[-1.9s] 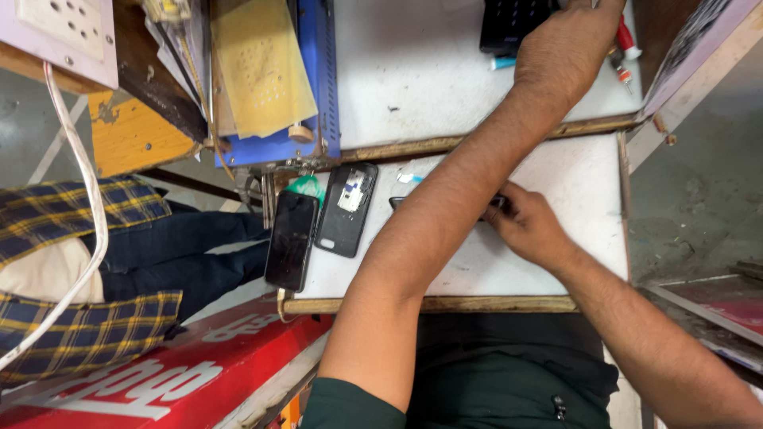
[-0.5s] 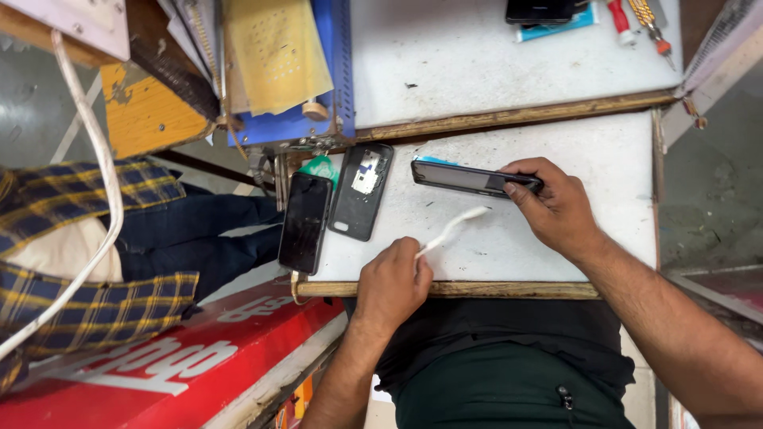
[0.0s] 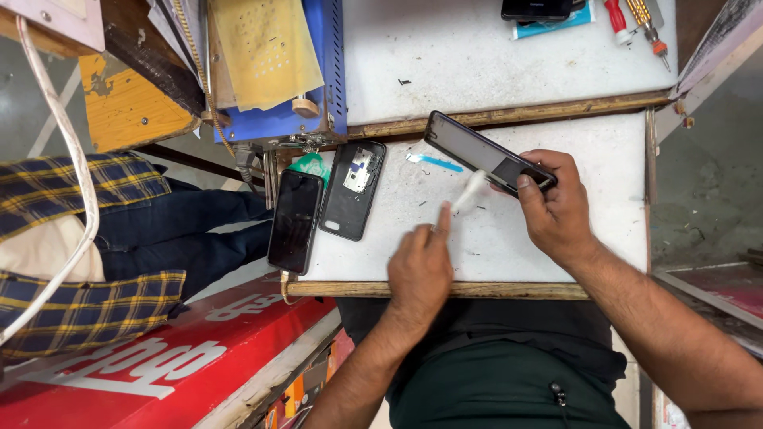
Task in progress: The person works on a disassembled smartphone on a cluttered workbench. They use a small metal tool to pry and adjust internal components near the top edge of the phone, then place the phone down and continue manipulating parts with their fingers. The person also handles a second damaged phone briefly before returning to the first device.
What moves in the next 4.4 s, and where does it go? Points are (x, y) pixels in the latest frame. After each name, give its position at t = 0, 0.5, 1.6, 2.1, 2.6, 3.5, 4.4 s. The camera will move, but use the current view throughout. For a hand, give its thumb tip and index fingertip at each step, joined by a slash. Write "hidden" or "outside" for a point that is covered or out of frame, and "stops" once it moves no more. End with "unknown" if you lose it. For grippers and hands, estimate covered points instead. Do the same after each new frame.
black phone back housing: (489, 155) (503, 139) (482, 187) (482, 195) (486, 177) (471, 179) (463, 178)
white toothbrush: (455, 205) (505, 208) (382, 209) (391, 207) stops
left hand: (445, 245)/(451, 209) (509, 248)/(486, 201) (382, 227)/(370, 202) (389, 232)/(374, 216) (336, 188)/(325, 179) (421, 216)/(421, 203) (467, 199)/(467, 194)
right hand: (524, 180)/(528, 160) (528, 184)/(538, 161) (525, 199)/(534, 182) (523, 205)/(527, 189) (528, 188)/(534, 172) (509, 197)/(510, 174) (500, 203)/(496, 176)

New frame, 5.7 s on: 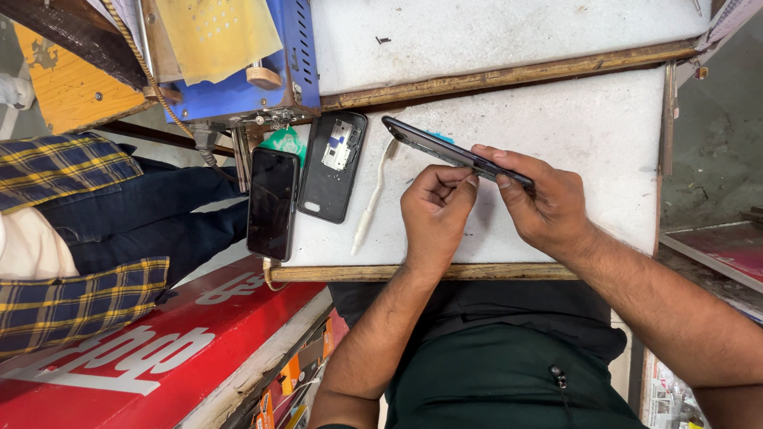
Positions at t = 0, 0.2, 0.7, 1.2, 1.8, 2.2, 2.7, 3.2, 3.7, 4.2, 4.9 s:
black phone back housing: (457, 153) (456, 152) (454, 154) (454, 154) (455, 152) (459, 149) (462, 147) (493, 124) (491, 120) (467, 135) (460, 136)
left hand: (473, 180)/(472, 176) (472, 178)/(471, 174) (471, 181)/(470, 176) (471, 181)/(470, 177) (468, 176)/(467, 171) (465, 173)/(462, 170) (456, 175)/(453, 171) (352, 202)/(344, 191) (471, 185)/(474, 174) (430, 191)/(432, 176) (461, 170)/(471, 152)
right hand: (498, 178)/(495, 154) (497, 177)/(494, 153) (496, 180)/(491, 155) (497, 181)/(493, 159) (498, 179)/(494, 155) (501, 175)/(498, 151) (505, 172)/(504, 147) (535, 135)/(541, 108) (534, 129)/(538, 100) (511, 141)/(508, 114) (502, 143)/(499, 115)

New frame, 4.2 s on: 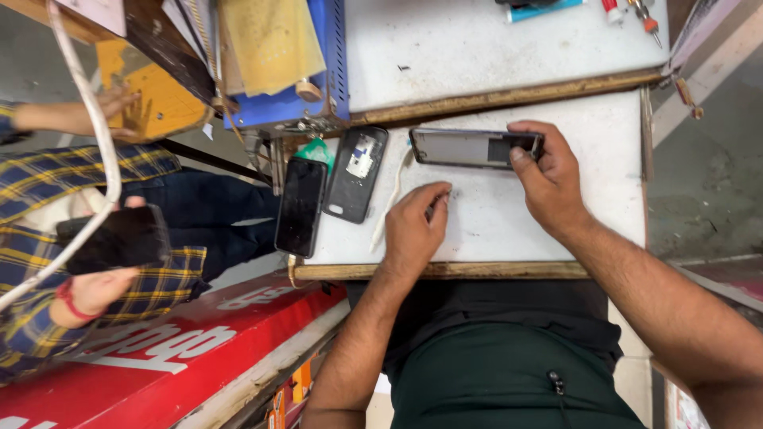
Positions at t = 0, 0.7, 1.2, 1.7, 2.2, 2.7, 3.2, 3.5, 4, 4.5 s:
black phone back housing: (476, 149) (470, 149) (472, 149) (467, 154) (466, 158) (464, 158) (483, 150) (490, 160) (496, 164) (511, 153)
left hand: (442, 199)/(445, 185) (471, 180)/(480, 163) (472, 181)/(477, 167) (465, 181)/(473, 168) (466, 183)/(475, 172) (470, 180)/(474, 169) (476, 179)/(483, 167) (474, 180)/(474, 164) (432, 169)/(429, 159) (438, 171)/(432, 154)
right hand: (515, 155)/(512, 131) (508, 155)/(504, 132) (511, 155)/(509, 133) (506, 162)/(502, 140) (506, 170)/(503, 149) (503, 171)/(500, 150) (501, 177)/(502, 148) (502, 179)/(504, 157) (508, 174)/(515, 155) (515, 165)/(517, 156)

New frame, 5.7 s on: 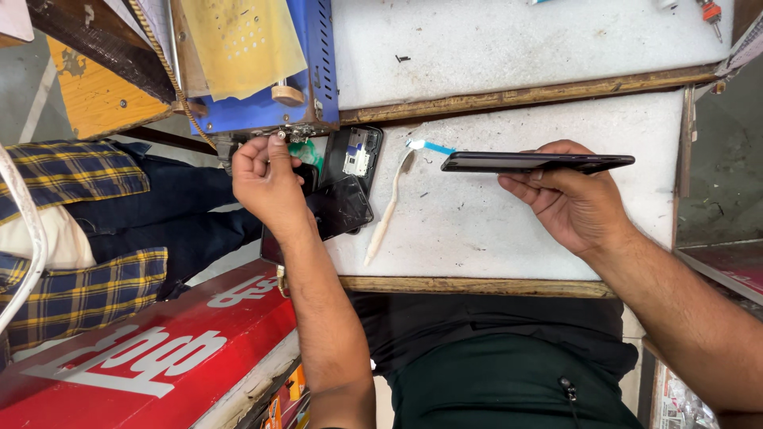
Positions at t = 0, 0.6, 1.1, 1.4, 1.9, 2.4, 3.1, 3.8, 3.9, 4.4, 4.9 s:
black phone back housing: (536, 162) (510, 168) (499, 166) (504, 168) (502, 166) (499, 179) (497, 173) stops
left hand: (278, 139)/(272, 142) (414, 211)/(415, 194) (485, 185)/(489, 172) (485, 187)/(489, 175) (490, 187)/(497, 175) (485, 193)/(496, 182) (480, 191)/(492, 182) stops
right hand: (535, 173)/(540, 164) (520, 172)/(517, 165) (517, 175)/(511, 158) (521, 177)/(514, 158) (521, 178)/(513, 155) (516, 180)/(510, 156) (517, 182)/(505, 154) stops

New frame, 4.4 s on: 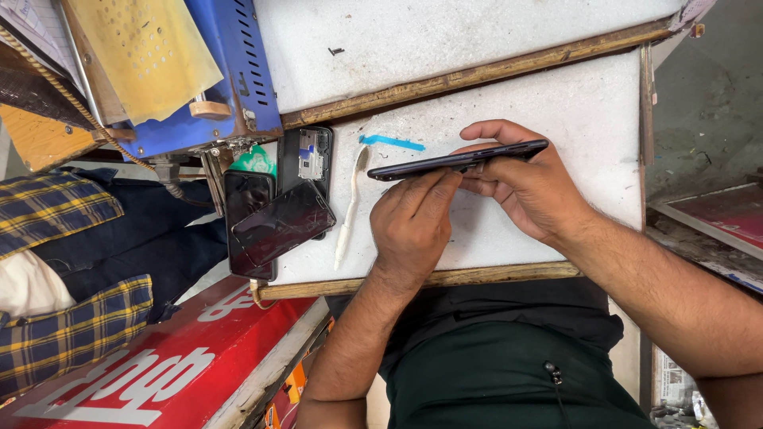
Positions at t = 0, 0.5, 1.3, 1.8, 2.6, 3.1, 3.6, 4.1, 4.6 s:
black phone back housing: (458, 161) (456, 155) (460, 164) (459, 181) (473, 218) (473, 236) (470, 257) (461, 198) (460, 144)
small metal blade: (467, 168) (466, 167) hidden hidden (392, 215) (391, 223) hidden hidden hidden
left hand: (447, 180)/(454, 170) (444, 179)/(452, 167) (451, 185)/(457, 168) (388, 232)/(381, 227) (387, 225)/(374, 218) (388, 229)/(375, 225) (386, 233)/(371, 230) (386, 221)/(378, 217) (345, 217)/(341, 208)
right hand: (485, 169)/(466, 136) (484, 166)/(464, 137) (481, 172)/(467, 144) (504, 220)/(475, 190) (550, 271)/(501, 246) (542, 286)/(485, 227) (520, 291)/(485, 246) (520, 214)/(486, 188) (508, 145)/(495, 123)

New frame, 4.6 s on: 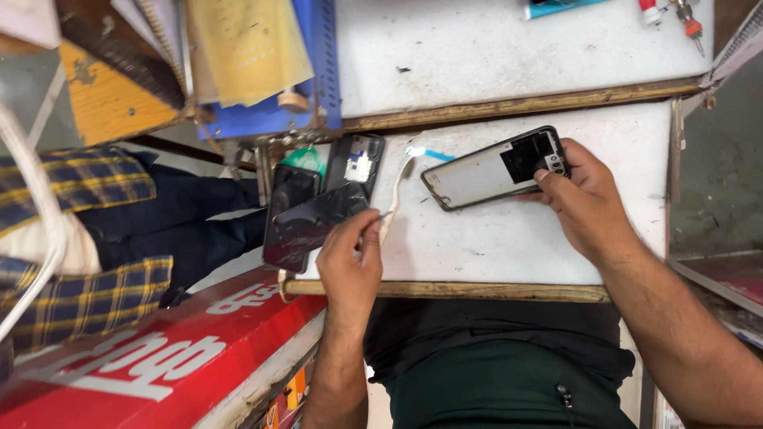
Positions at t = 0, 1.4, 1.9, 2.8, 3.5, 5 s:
black phone back housing: (494, 168) (486, 197) (480, 202) (482, 197) (492, 202) (498, 201)
left hand: (377, 221)/(375, 212) (417, 198)/(413, 197) (406, 194)/(406, 191) (479, 213)/(476, 200) (477, 193)/(475, 186) (492, 180)/(484, 180)
right hand: (540, 173)/(529, 152) (537, 200)/(535, 151) (527, 195)/(530, 157) (490, 206)/(488, 203) (514, 183)/(513, 170) (503, 177)/(506, 164)

